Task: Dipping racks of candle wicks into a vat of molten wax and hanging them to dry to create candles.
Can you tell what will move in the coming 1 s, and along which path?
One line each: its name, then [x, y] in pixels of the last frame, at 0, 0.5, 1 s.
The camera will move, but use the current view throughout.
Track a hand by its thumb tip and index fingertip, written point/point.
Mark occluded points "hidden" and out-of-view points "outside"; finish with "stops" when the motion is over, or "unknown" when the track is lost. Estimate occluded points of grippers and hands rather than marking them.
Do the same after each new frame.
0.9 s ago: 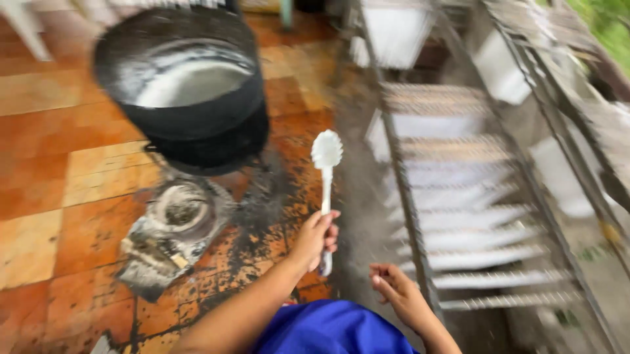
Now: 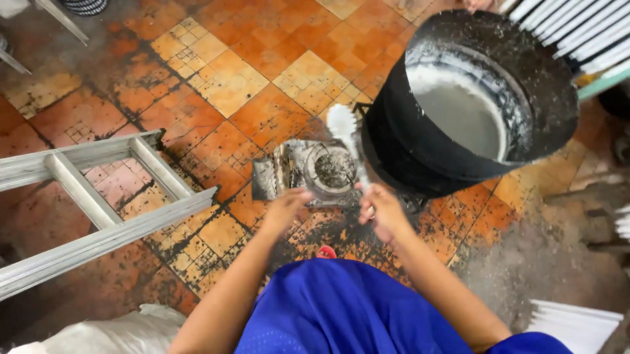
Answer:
white plastic pasta spoon: [353, 152] [436, 55] [435, 22]
left hand: [311, 194]/[312, 198] [130, 187]/[135, 177] [91, 17]/[108, 31]
right hand: [366, 194]/[358, 187] [432, 62]/[430, 61] [426, 29]/[433, 22]

